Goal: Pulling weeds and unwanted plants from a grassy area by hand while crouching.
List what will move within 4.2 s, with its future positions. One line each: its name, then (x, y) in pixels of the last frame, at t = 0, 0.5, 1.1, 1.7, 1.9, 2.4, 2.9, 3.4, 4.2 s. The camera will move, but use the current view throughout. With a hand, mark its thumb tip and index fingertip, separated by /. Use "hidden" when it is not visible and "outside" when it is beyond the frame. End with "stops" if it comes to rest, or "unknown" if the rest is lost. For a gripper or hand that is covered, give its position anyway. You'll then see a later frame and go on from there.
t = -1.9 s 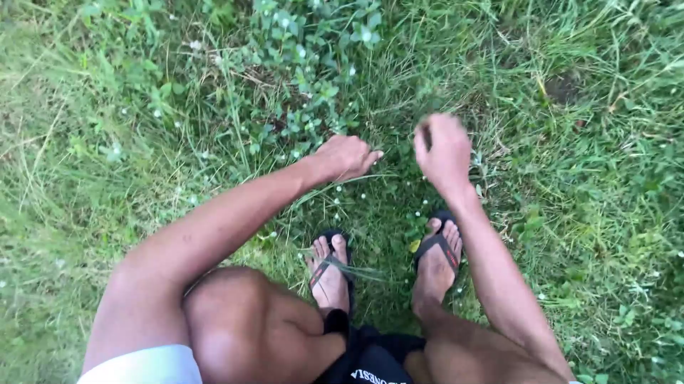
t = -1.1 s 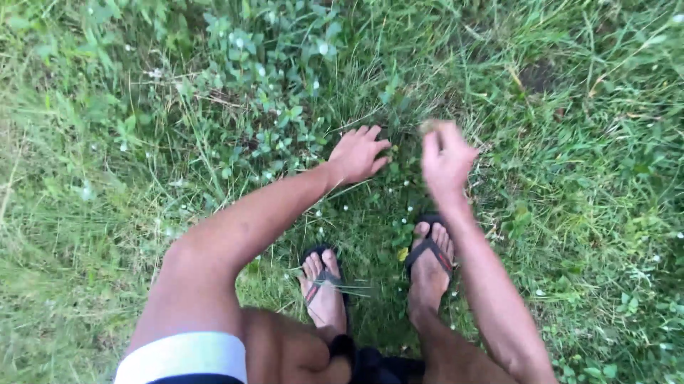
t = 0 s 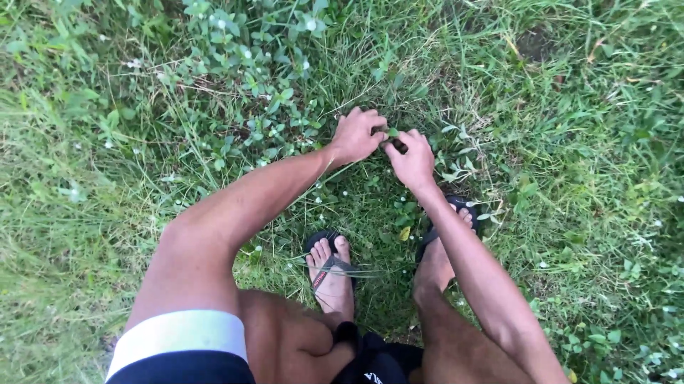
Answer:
pale-leaved weed sprig: (455, 133) (455, 133) (522, 32) (449, 64) stops
left hand: (385, 137)/(384, 136) (379, 101)/(383, 107) (379, 106)/(382, 112) (400, 172)/(406, 139) (387, 163)/(383, 157) (382, 174)/(380, 153) (415, 197)/(410, 175) (502, 213)/(475, 201) (470, 197)/(458, 195)
right hand: (383, 145)/(394, 148) (386, 137)/(386, 130) (512, 60)/(497, 59) (418, 153)/(420, 145) (421, 185)/(424, 175) (429, 192)/(432, 175) (449, 172)/(444, 163) (464, 163)/(454, 158) (460, 206)/(464, 207)

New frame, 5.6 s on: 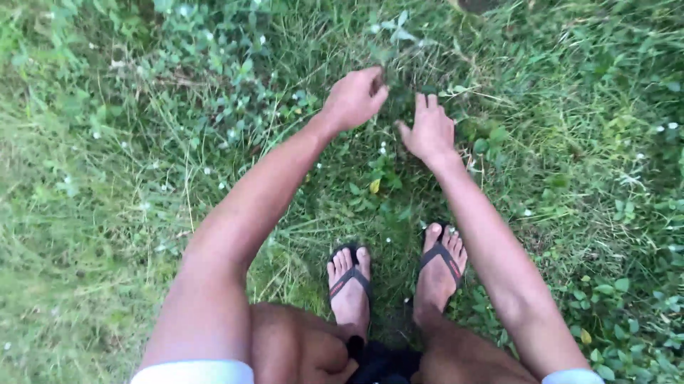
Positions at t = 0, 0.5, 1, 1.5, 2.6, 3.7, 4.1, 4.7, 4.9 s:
small silvery weed sprig: hidden (396, 107) (392, 99) (384, 83) hidden (534, 21) stops
left hand: (383, 92)/(387, 97) (385, 140)/(376, 128) (391, 113)/(384, 116) (376, 91)/(378, 98) (375, 124)/(366, 88) (344, 123)/(351, 107) (375, 138)/(377, 144) (365, 105)/(366, 118) (369, 134)/(371, 123)
right hand: (396, 123)/(418, 96) (406, 119)/(408, 119) (410, 130)/(412, 129) (431, 107)/(428, 112) (441, 44)/outside (378, 123)/(380, 120) (381, 120)/(383, 118) (409, 96)/(409, 88) (395, 182)/(401, 173)

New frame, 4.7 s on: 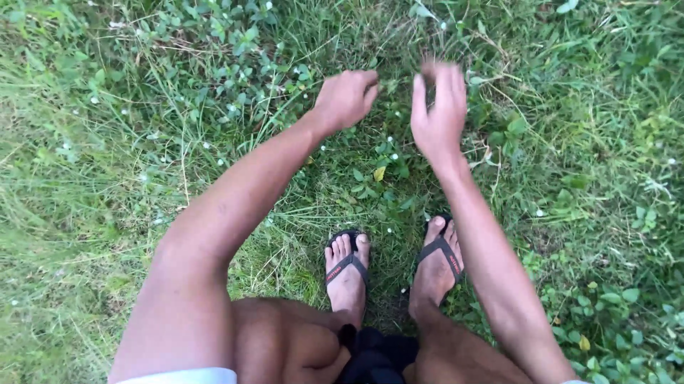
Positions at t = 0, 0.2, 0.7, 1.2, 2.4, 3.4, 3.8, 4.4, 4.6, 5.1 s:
left hand: (371, 85)/(372, 100) (373, 118)/(376, 105) (377, 142)/(379, 142) (372, 154)/(371, 149) (389, 108)/(391, 99) (399, 140)/(393, 126) (392, 147)/(379, 138) (347, 181)/(373, 158) (355, 217)/(387, 187) (378, 171)/(362, 157)
right hand: (419, 78)/(419, 69) (398, 171)/(405, 161) (410, 130)/(402, 123) (405, 125)/(401, 114) (410, 109)/(413, 114) (439, 108)/(451, 83) (411, 171)/(417, 158) (403, 148)/(399, 156) (407, 149)/(400, 150) (430, 143)/(448, 120)

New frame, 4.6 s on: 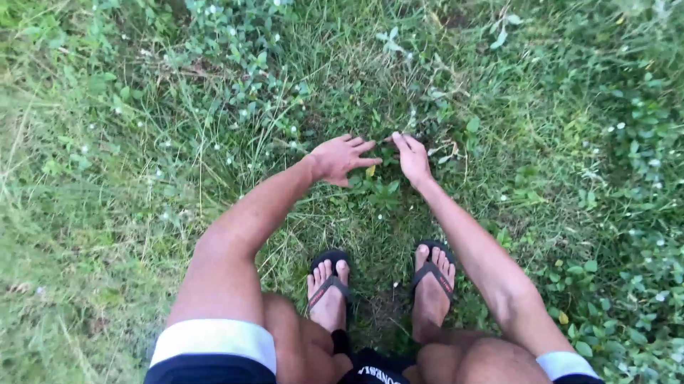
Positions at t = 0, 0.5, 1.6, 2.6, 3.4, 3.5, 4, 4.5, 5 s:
green broadleaf weed: (383, 192) (383, 192) (377, 139) (380, 160) hidden hidden hidden hidden hidden
left hand: (354, 188)/(379, 163) (370, 158)/(356, 148) (370, 144)/(370, 143) (368, 156)/(366, 148) (376, 163)/(378, 166) (373, 167)/(373, 164) (384, 184)/(386, 160) (444, 151)/(448, 131) (427, 145)/(428, 131)
right hand: (394, 133)/(387, 138) (412, 121)/(424, 103) (381, 151)/(379, 144) (385, 185)/(380, 167) (391, 161)/(387, 161) (384, 168)/(381, 164) (429, 104)/(429, 120) (482, 124)/(485, 114) (462, 115)/(459, 116)

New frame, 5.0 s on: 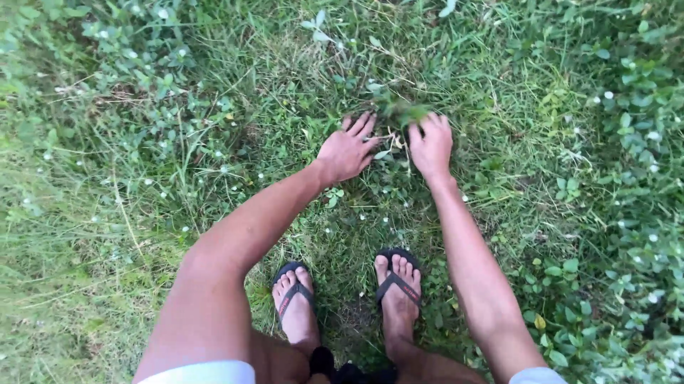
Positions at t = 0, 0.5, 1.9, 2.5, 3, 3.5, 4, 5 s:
stemmy weed with yellow leaves: (392, 146) (392, 146) (334, 72) (327, 87) (348, 91) (339, 91) stops
left hand: (372, 161)/(373, 142) (390, 157)/(390, 122) (329, 61)/(335, 87) (313, 81)/(314, 75) (323, 122)/(334, 103) (325, 176)/(328, 159) (340, 164)/(335, 168) (284, 169)/(286, 144)
right hand: (409, 121)/(407, 121) (414, 133)/(413, 136) (349, 103)/(352, 113) (457, 80)/(472, 55) (336, 185)/(337, 158) (350, 159)/(347, 168) (351, 114)/(351, 96) (337, 153)/(330, 165)

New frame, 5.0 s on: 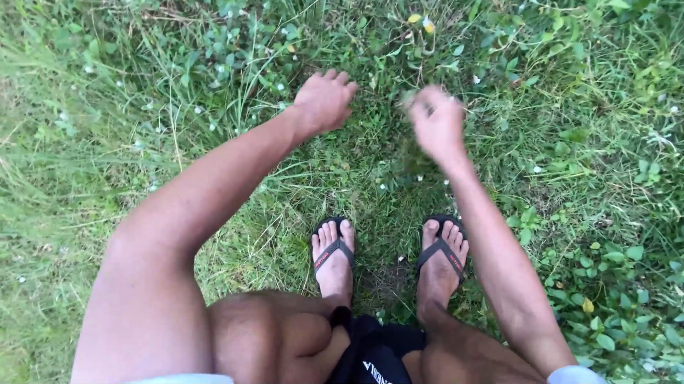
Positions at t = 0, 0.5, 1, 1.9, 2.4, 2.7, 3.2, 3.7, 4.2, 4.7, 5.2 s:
left hand: (351, 116)/(355, 89) (332, 123)/(331, 125) (340, 123)/(342, 110) (396, 124)/(398, 125) (412, 136)/(406, 107) (390, 143)/(402, 117) (379, 161)/(378, 131) (365, 165)/(364, 151) (317, 151)/(313, 149) (314, 134)/(306, 131) (299, 108)/(294, 105)
right hand: (419, 101)/(409, 114) (355, 122)/(358, 115) (409, 97)/(403, 111) (408, 152)/(419, 134) (435, 119)/(428, 127) (388, 156)/(390, 171) (353, 106)/(352, 73) (381, 134)/(381, 122) (324, 120)/(324, 115) (327, 103)/(328, 104) (320, 94)/(324, 90)

